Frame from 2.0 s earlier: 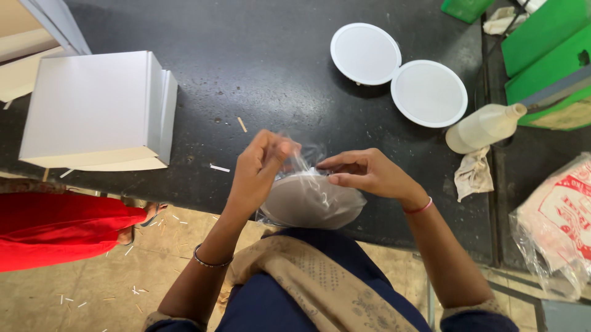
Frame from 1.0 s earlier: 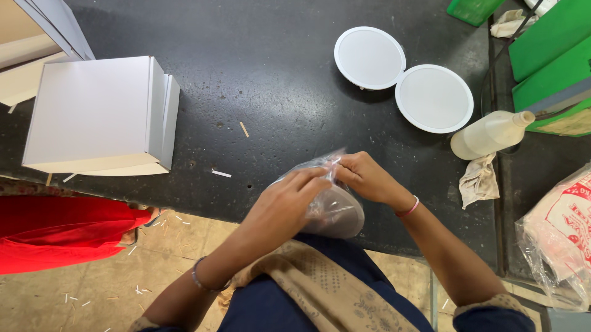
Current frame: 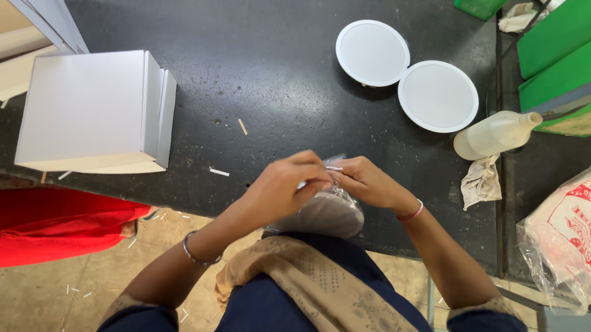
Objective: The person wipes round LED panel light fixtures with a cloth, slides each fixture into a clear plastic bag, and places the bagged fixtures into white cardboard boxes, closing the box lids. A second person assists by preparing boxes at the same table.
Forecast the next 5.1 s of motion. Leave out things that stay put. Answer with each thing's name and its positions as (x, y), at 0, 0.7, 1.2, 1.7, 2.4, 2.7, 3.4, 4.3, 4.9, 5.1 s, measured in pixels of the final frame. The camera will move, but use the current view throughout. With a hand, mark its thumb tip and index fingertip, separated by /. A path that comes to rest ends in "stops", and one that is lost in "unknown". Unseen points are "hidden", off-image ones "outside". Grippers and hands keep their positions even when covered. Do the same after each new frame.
round LED panel light in clear plastic bag: (319, 210) (324, 206) (326, 193) (340, 181) (318, 201) (352, 205) (292, 135) (280, 151) hidden hidden
white cardboard box with brown interior: (23, 20) (23, 20) (23, 20) outside outside (199, 138) (279, 160) (278, 149) (279, 157) (279, 159)
left hand: (327, 187)/(330, 176) (314, 188)/(331, 176) (86, 65)/(69, 35) outside (68, 107)/(33, 95) (261, 160)/(255, 148) (228, 117)/(213, 108) (236, 33)/(219, 22) (222, 160)/(234, 152) (232, 204)/(235, 162)
right hand: (330, 175)/(323, 178) (336, 174)/(329, 172) (343, 168)/(342, 155) (357, 162)/(360, 152) (328, 181)/(331, 168) (370, 194)/(367, 178) (320, 163)/(319, 136) (357, 71)/(367, 58) (341, 168)/(332, 151) (325, 214)/(325, 168)

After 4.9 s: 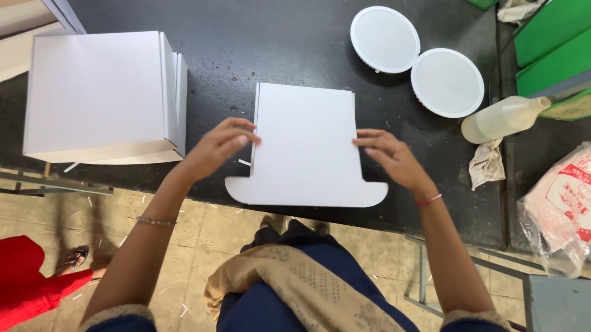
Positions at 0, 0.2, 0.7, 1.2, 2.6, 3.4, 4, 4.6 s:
white cardboard box with brown interior: (306, 143) (303, 145) (308, 125) (313, 73) (316, 68) (315, 71) (318, 73) (286, 141)
left hand: (249, 147)/(259, 139) (258, 192)/(258, 150) (255, 143)/(236, 96) (254, 42)/(247, 23) (263, 62)/(239, 51) (296, 189)/(297, 174) (278, 183)/(276, 168) (285, 186)/(257, 175)
right hand: (366, 153)/(356, 136) (350, 198)/(349, 154) (374, 146)/(377, 112) (395, 53)/(398, 33) (380, 61)/(386, 55) (373, 85)/(386, 51) (364, 88)/(402, 25) (346, 118)/(343, 110)

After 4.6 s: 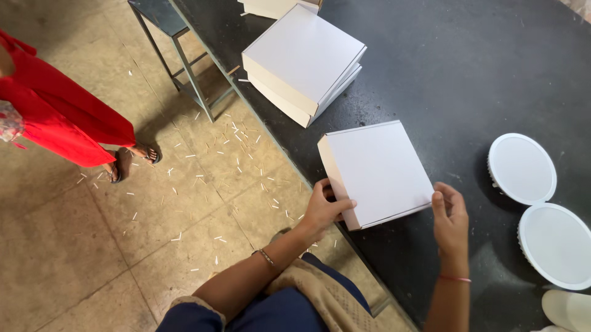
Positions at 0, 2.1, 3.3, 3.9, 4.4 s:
right hand: (439, 195)/(439, 189) outside outside outside outside

